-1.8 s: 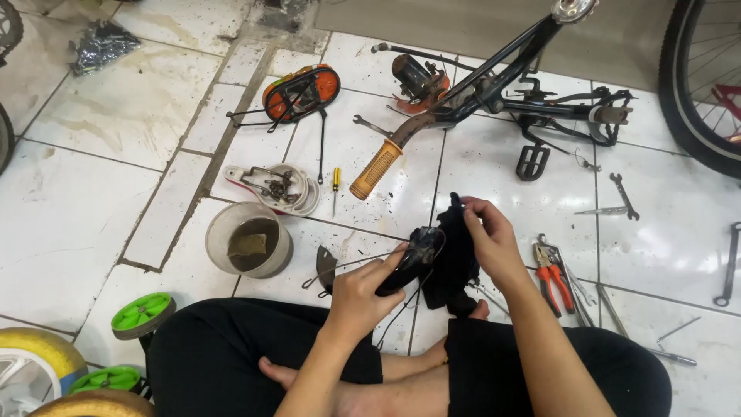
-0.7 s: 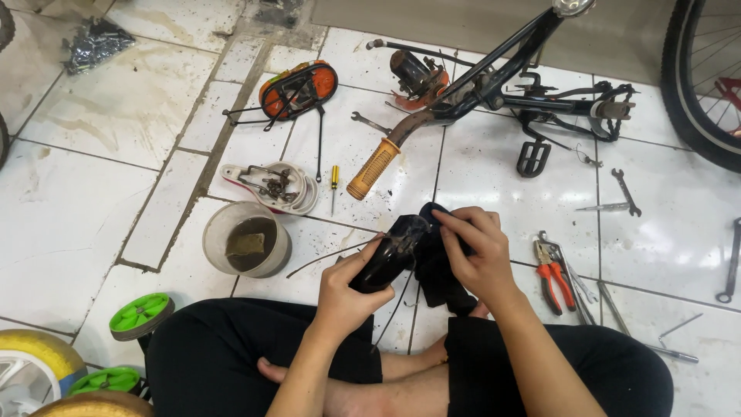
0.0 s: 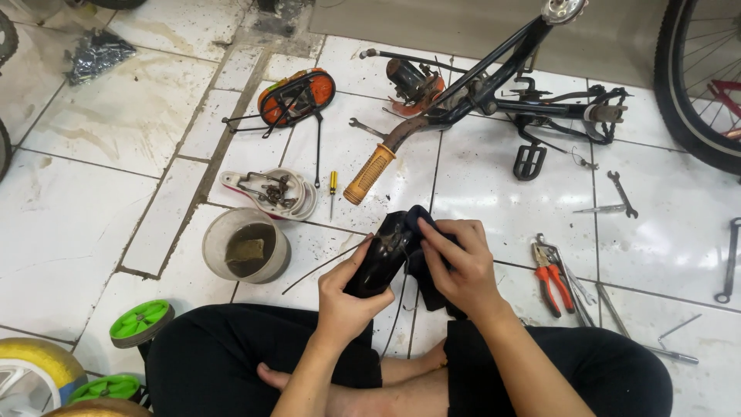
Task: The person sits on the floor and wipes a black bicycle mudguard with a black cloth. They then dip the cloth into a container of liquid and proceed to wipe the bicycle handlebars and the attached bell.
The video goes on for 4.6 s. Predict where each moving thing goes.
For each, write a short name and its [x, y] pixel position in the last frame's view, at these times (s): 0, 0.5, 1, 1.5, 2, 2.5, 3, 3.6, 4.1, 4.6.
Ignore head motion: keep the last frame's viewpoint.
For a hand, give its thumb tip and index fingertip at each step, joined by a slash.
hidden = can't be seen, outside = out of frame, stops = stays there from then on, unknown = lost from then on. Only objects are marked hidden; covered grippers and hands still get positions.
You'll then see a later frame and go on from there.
glossy black bicycle mudguard: [383, 253] [381, 250] [391, 255] [392, 259] [390, 257] [356, 243] [357, 245] [382, 252] [395, 288] [412, 267]
navy-black cloth: [425, 257] [422, 258] [424, 263] [420, 271] [429, 263] [386, 223] stops
charcoal-black cloth: [445, 302] [445, 302] [445, 302] [445, 302] [445, 302] [445, 302] [416, 304] [411, 231] [350, 262] [434, 226]
left hand: [384, 284]/[370, 234] [380, 287]/[367, 236] [385, 293]/[384, 242] [384, 293]/[386, 248] [380, 291]/[381, 261] [362, 270]/[340, 226] [365, 270]/[342, 226] [386, 281]/[365, 234] [401, 297]/[398, 274] [399, 302]/[403, 260]
right hand: [427, 238]/[419, 220] [433, 246]/[425, 230] [423, 257]/[421, 237] [407, 263]/[401, 252] [442, 230]/[439, 220] [479, 256]/[470, 233] [444, 231]/[452, 235] [514, 221]/[525, 197] [415, 241]/[411, 233] [440, 227]/[434, 222]

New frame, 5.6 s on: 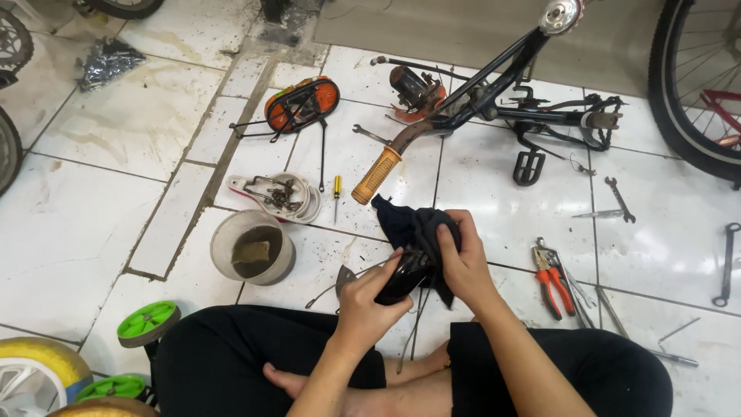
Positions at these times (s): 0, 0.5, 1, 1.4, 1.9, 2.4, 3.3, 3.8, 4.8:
glossy black bicycle mudguard: [406, 272] [411, 265] [415, 266] [414, 267] [400, 289] [398, 291] [395, 301] [398, 307] [396, 270]
charcoal-black cloth: [435, 241] [441, 235] [442, 228] [453, 223] [412, 260] [430, 267] [445, 300] [447, 314] [455, 247]
left hand: [401, 297]/[401, 253] [399, 298]/[401, 258] [400, 300]/[405, 254] [396, 301]/[403, 263] [396, 311]/[398, 274] [396, 309]/[404, 276] [388, 318]/[412, 283] [381, 321]/[411, 290] [381, 294]/[391, 256]
right hand: [442, 229]/[438, 220] [449, 218]/[448, 226] [466, 215]/[463, 214] [469, 211]/[474, 198] [412, 272]/[406, 257] [446, 251]/[435, 264] [425, 278]/[424, 292] [429, 293]/[426, 299] [469, 213]/[451, 211]

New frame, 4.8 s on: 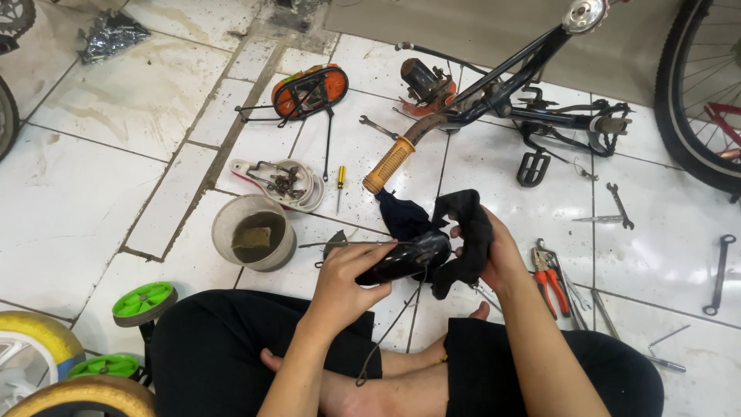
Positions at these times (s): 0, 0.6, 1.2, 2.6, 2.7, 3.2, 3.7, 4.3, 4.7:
glossy black bicycle mudguard: [404, 258] [392, 251] [400, 255] [335, 247] [314, 251] [337, 248] [358, 252] [409, 271] [421, 223]
charcoal-black cloth: [465, 239] [417, 237] [427, 248] [359, 221] [365, 241] [413, 246] [446, 294] [551, 341] [577, 250]
left hand: [386, 282]/[400, 244] [394, 268]/[386, 227] [402, 273]/[395, 231] [303, 233]/[347, 220] [321, 239]/[386, 221] [317, 229]/[359, 214] [313, 229]/[359, 214] [397, 290]/[411, 232] [385, 263]/[383, 250]
right hand: [479, 206]/[461, 204] [425, 247]/[434, 209] [434, 227]/[435, 217] [389, 269]/[382, 227] [361, 300]/[351, 248] [357, 304]/[356, 242] [424, 236]/[405, 254] [429, 233]/[438, 257] [573, 202]/[545, 198]

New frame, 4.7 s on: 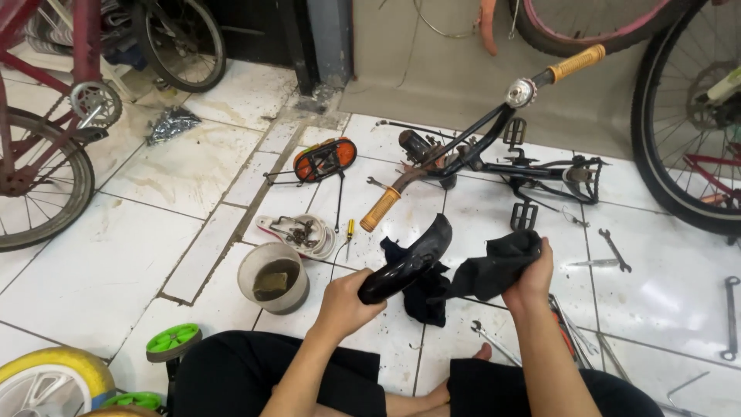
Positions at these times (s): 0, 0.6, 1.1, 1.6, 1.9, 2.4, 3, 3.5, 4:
glossy black bicycle mudguard: [411, 264] [392, 271] [384, 257] [379, 253] [382, 256] stops
navy-black cloth: [421, 292] [421, 292] [419, 289] [429, 270] [416, 270] [403, 282] [414, 274] [411, 274] [405, 275]
charcoal-black cloth: [496, 264] [390, 256] [414, 280] stops
left hand: [380, 302]/[378, 290] [367, 302]/[370, 267] [374, 288]/[358, 267] [373, 286]/[355, 273] [378, 290]/[363, 266] [364, 299]/[364, 260] [365, 298]/[366, 259] stops
right hand: [547, 240]/[521, 238] [445, 258]/[440, 236] [419, 296]/[429, 266] [455, 256]/[450, 254] [430, 261]/[423, 246] [412, 278]/[412, 252] [420, 279]/[414, 254] [381, 317]/[367, 294] [390, 301]/[374, 282]

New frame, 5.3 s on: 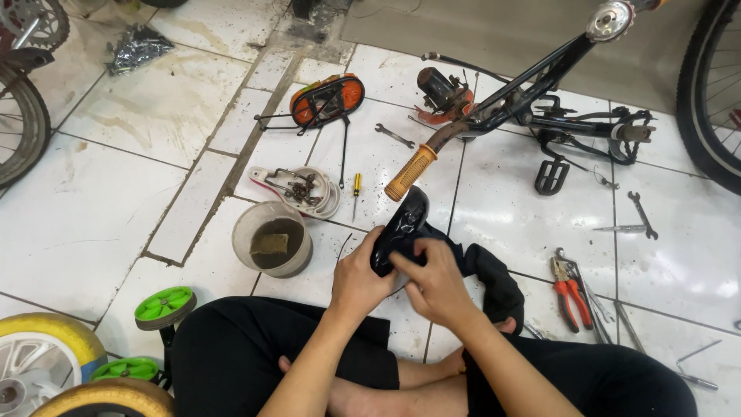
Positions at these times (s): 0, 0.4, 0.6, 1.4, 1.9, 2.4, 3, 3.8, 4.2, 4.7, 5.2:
glossy black bicycle mudguard: [401, 229] [416, 233] [423, 239] [419, 239] [422, 248] [415, 249] [414, 254] [408, 240] [407, 241] [415, 235] [411, 233]
navy-black cloth: [438, 246] [443, 253] [449, 255] [453, 254] [438, 278] [437, 274] [436, 272] [429, 266] [433, 261] [446, 262] [452, 266]
left hand: [393, 269]/[383, 230] [406, 268]/[394, 230] [412, 280]/[403, 238] [398, 269]/[398, 238] [402, 273]/[403, 244] [403, 272]/[401, 240] [401, 276]/[404, 245] [397, 266]/[391, 231] [395, 265]/[391, 230] [396, 265]/[393, 229] [389, 262]/[389, 225]
right hand: [411, 281]/[390, 256] [471, 221]/[491, 208] [472, 224]/[486, 221] [469, 253]/[454, 221] [460, 256]/[436, 246] [457, 258]/[436, 227] [458, 249]/[434, 228] [448, 258]/[438, 219] [449, 253]/[444, 214] [480, 220]/[468, 204] [471, 230]/[468, 203]

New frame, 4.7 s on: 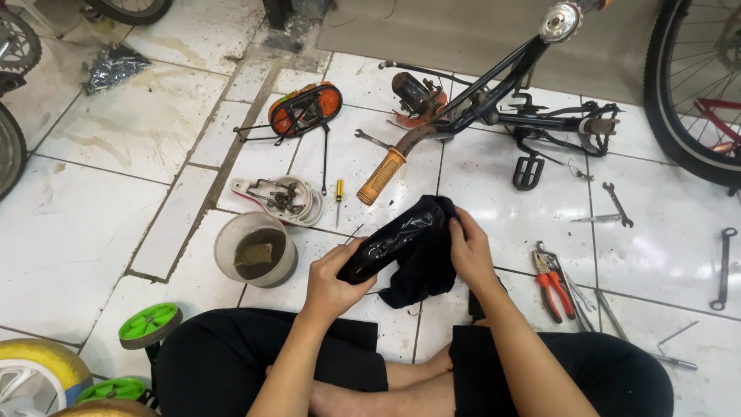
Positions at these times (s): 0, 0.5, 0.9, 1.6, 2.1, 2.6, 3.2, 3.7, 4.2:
glossy black bicycle mudguard: [391, 240] [387, 238] [387, 239] [381, 235] [389, 256] [391, 252] [394, 243] [395, 251] [399, 250]
navy-black cloth: [425, 264] [429, 268] [421, 271] [418, 273] [415, 280] [417, 284] [422, 275] [423, 280] [428, 275]
left hand: [374, 271]/[369, 236] [368, 268]/[365, 232] [370, 271]/[367, 233] [375, 266]/[360, 232] [380, 283]/[380, 246] [378, 279]/[378, 244] [377, 275]/[376, 239] [377, 280]/[381, 244] [381, 282]/[385, 243]
right hand: [455, 221]/[443, 206] [445, 232]/[439, 206] [437, 241]/[427, 209] [426, 256]/[412, 244] [400, 262]/[397, 254] [412, 252]/[402, 246] [433, 238]/[426, 220] [433, 243]/[426, 215] [451, 229]/[441, 210]

